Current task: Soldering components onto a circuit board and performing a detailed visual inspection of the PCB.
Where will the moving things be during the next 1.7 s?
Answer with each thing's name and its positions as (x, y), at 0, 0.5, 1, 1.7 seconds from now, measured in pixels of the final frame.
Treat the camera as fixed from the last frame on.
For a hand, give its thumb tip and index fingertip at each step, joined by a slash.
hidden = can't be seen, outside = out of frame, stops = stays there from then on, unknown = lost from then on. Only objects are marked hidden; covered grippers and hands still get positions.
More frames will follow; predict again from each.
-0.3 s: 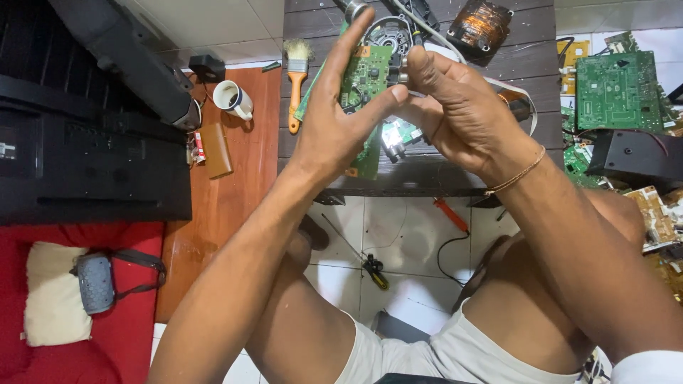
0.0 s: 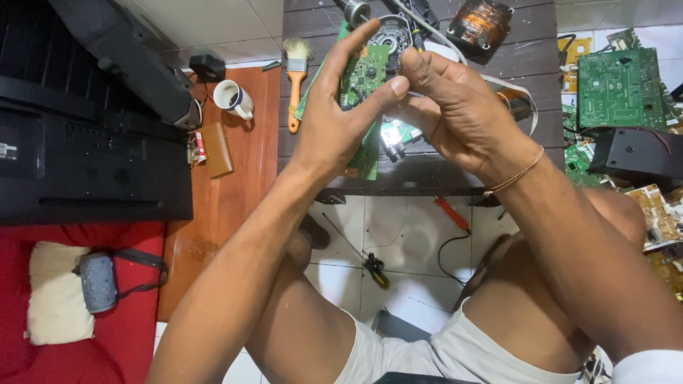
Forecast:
left hand: (398, 82)/(378, 22) (391, 79)/(382, 29) (368, 61)/(385, 31) (372, 67)/(395, 37)
right hand: (408, 57)/(405, 68) (407, 58)/(397, 71) (395, 77)/(391, 68) (387, 74)/(395, 45)

